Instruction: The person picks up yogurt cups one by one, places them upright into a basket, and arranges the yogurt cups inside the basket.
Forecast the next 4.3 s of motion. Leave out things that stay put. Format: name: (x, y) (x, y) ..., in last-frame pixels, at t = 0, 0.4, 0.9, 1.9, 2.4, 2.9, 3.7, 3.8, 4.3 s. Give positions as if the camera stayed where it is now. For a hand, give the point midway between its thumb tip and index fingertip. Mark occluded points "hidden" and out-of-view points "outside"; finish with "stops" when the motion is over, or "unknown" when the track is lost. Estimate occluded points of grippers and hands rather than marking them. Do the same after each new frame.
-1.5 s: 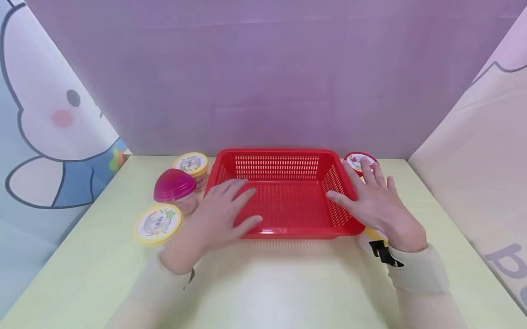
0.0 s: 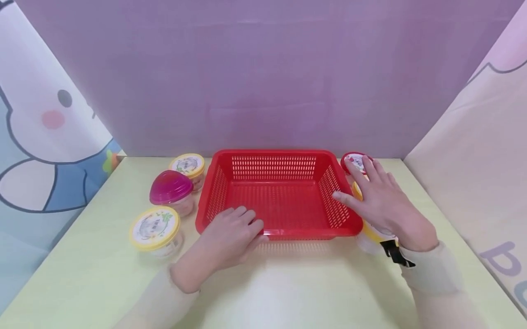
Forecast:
yogurt cup with yellow lid: (358, 191) (358, 191) (358, 191) (369, 190) (370, 190) (369, 190) (372, 184) (373, 182) (376, 171)
right hand: (340, 179) (348, 179) (354, 176) (354, 189) (354, 191) (352, 191) (356, 179) (357, 176) (361, 162)

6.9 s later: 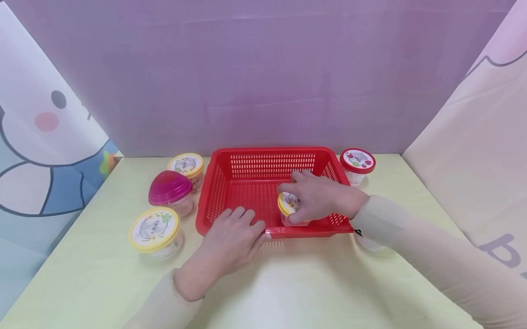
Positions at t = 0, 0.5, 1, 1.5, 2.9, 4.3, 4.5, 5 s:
yogurt cup with yellow lid: (293, 207) (283, 209) (278, 208) (282, 208) stops
yogurt cup with yellow lid: (372, 240) (372, 240) (372, 240) (372, 240) (372, 240) (378, 224) (379, 219) (381, 206)
right hand: (281, 210) (273, 214) (265, 214) (272, 205) (352, 210) (364, 218) (366, 215) (368, 201)

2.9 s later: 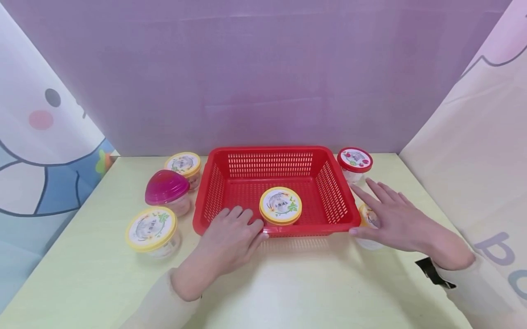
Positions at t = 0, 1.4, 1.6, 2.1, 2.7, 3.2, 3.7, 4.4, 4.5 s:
yogurt cup with yellow lid: (375, 227) (375, 223) (376, 218) (378, 205) (378, 190) (365, 183) (342, 185) (330, 194) (328, 196)
right hand: (349, 209) (361, 217) (363, 213) (365, 200) (364, 183) (353, 178) (331, 183) (315, 193) (313, 195)

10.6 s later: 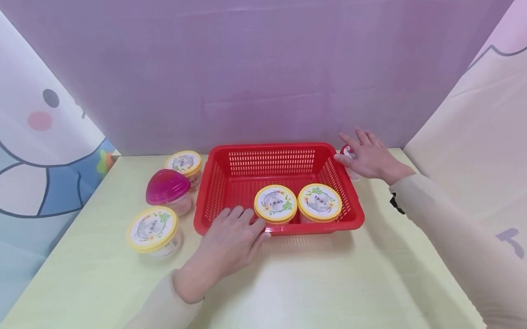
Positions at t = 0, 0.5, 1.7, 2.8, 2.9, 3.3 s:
right hand: (338, 147) (342, 143) (339, 156) (346, 149) (346, 147) (346, 140)

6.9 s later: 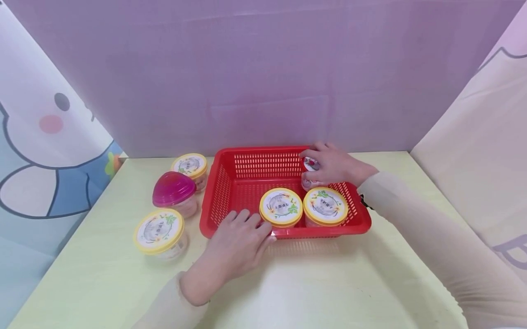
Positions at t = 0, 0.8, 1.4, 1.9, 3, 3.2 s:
right hand: (301, 170) (299, 175) (300, 162) (310, 161) (318, 204) (316, 214)

